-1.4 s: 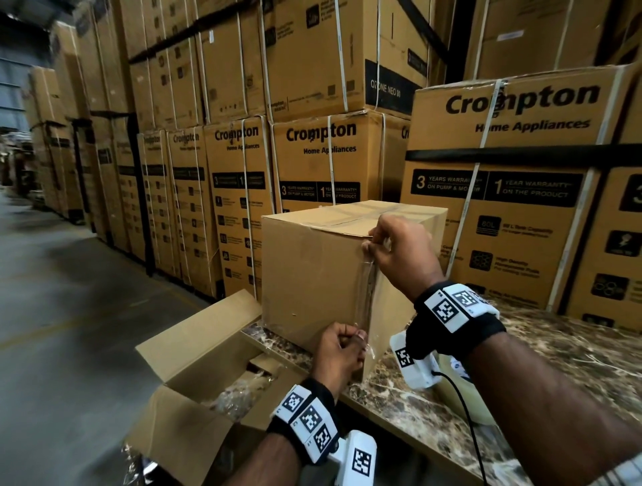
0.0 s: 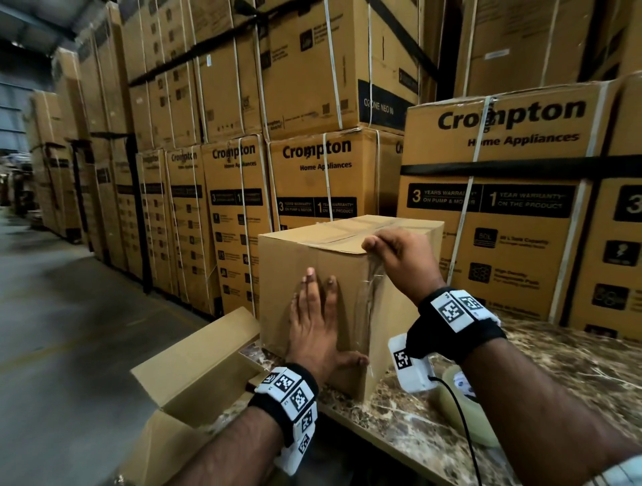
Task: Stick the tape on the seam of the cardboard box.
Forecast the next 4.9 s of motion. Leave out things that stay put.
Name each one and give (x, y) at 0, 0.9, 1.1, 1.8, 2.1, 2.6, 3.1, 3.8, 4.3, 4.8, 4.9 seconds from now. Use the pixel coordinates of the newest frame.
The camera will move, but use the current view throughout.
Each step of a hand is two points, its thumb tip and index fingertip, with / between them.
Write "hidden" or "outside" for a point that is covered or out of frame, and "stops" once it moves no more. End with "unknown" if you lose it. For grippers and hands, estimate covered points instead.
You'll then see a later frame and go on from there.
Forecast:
left hand: (372, 357)/(324, 276) (372, 263)/(368, 248) (372, 262)/(368, 246) (372, 261)/(368, 246) (371, 262)/(368, 245) (368, 262)/(369, 245) (370, 259)/(371, 244) (371, 250)/(372, 249) (365, 244)/(371, 243) stops
right hand: (368, 238)/(364, 243) (358, 315)/(397, 266) (355, 334)/(396, 283) (374, 363)/(369, 355) (389, 337)/(379, 325) (381, 297)/(375, 282) (385, 260)/(380, 263) (383, 253)/(397, 258) (361, 269)/(388, 252) (349, 348)/(384, 313) (350, 359)/(385, 326)

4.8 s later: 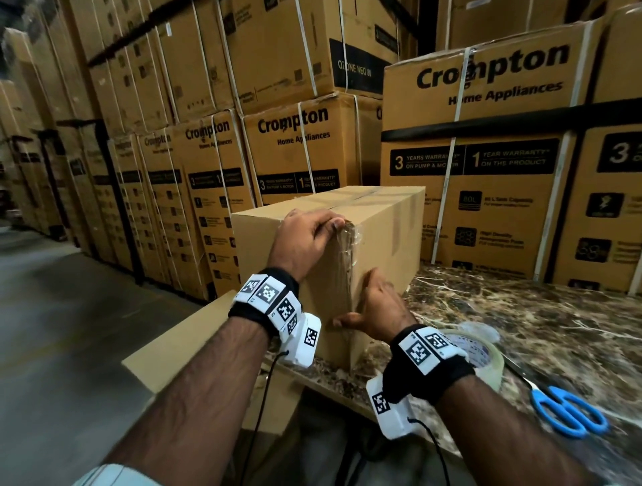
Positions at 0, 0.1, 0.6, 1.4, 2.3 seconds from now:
right hand: (330, 322)/(364, 284) (331, 333)/(366, 297) (340, 324)/(355, 335) (343, 264)/(353, 279) (359, 226)/(354, 224)

